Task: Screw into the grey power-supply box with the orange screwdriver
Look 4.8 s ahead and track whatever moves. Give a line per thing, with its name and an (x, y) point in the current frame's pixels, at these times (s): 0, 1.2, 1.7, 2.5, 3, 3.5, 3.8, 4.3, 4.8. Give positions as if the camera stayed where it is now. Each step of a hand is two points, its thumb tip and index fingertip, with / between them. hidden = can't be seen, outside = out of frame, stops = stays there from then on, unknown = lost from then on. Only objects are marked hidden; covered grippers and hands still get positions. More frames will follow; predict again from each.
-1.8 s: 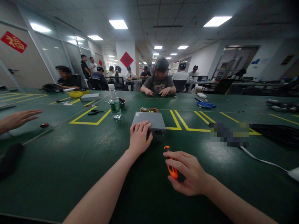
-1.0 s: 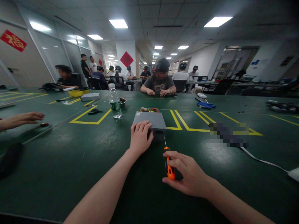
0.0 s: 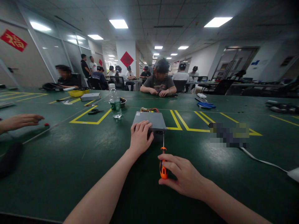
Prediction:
orange and black screwdriver: (164, 158) (170, 157) (172, 156) (174, 157) (165, 155) (165, 155) (166, 155) (166, 155) (157, 157)
right hand: (162, 182)/(160, 166) (167, 167)/(162, 158) (169, 164)/(167, 158) (171, 163)/(171, 162) (164, 161)/(163, 159) (164, 161)/(163, 158) (164, 161)/(163, 158) (165, 160)/(163, 156) (156, 176)/(151, 162)

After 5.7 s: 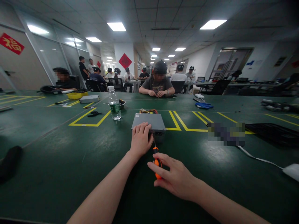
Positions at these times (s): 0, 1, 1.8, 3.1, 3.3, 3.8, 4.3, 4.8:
right hand: (155, 179)/(151, 165) (157, 180)/(151, 167) (159, 178)/(159, 171) (158, 178)/(153, 165) (159, 181)/(159, 166) (160, 181)/(157, 164) stops

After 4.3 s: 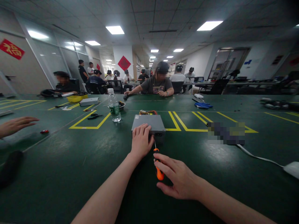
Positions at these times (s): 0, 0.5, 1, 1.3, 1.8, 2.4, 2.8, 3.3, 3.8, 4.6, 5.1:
orange and black screwdriver: (157, 159) (157, 159) (169, 158) (169, 158) (170, 157) (166, 159) (166, 160) (165, 160) (168, 159) (167, 159) (165, 158)
right hand: (159, 183)/(155, 164) (157, 183)/(155, 165) (172, 172)/(166, 162) (171, 172)/(166, 162) (172, 171)/(166, 161) (166, 181)/(163, 163) (165, 180)/(163, 167) (164, 181)/(163, 171) (167, 175)/(166, 169) (167, 175)/(160, 163) (166, 177)/(160, 162)

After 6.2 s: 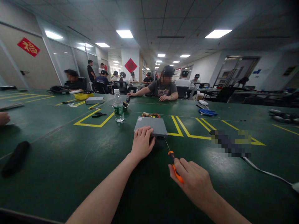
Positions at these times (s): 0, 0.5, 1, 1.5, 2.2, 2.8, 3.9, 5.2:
orange and black screwdriver: (174, 161) (168, 162) (166, 160) (161, 162) (160, 162) stops
right hand: (173, 165)/(173, 165) (170, 167)/(168, 165) (166, 164)/(165, 162) (162, 172)/(157, 165) (159, 174)/(156, 166) (158, 185)/(157, 166) (161, 180)/(154, 170) (160, 183)/(155, 169)

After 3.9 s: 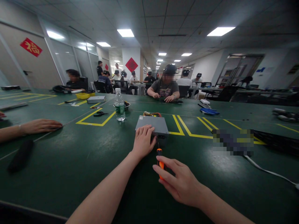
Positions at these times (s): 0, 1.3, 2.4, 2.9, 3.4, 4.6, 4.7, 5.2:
orange and black screwdriver: (160, 159) (159, 160) (161, 161) (160, 161) (160, 161) (175, 161) stops
right hand: (163, 178)/(155, 167) (162, 181)/(156, 167) (160, 182)/(159, 169) (160, 184)/(158, 168) (159, 183)/(157, 167) (176, 173)/(169, 165) stops

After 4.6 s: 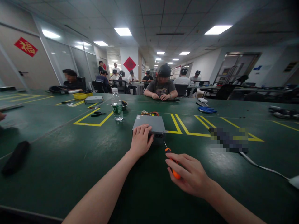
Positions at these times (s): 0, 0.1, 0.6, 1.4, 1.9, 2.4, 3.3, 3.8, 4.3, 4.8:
right hand: (172, 171)/(165, 163) (173, 170)/(165, 163) (172, 170)/(165, 163) (166, 181)/(160, 165) (167, 183)/(164, 167) (165, 184)/(162, 167) (166, 182)/(166, 167) (166, 181)/(161, 163) (167, 178)/(160, 162) (165, 180)/(160, 165)

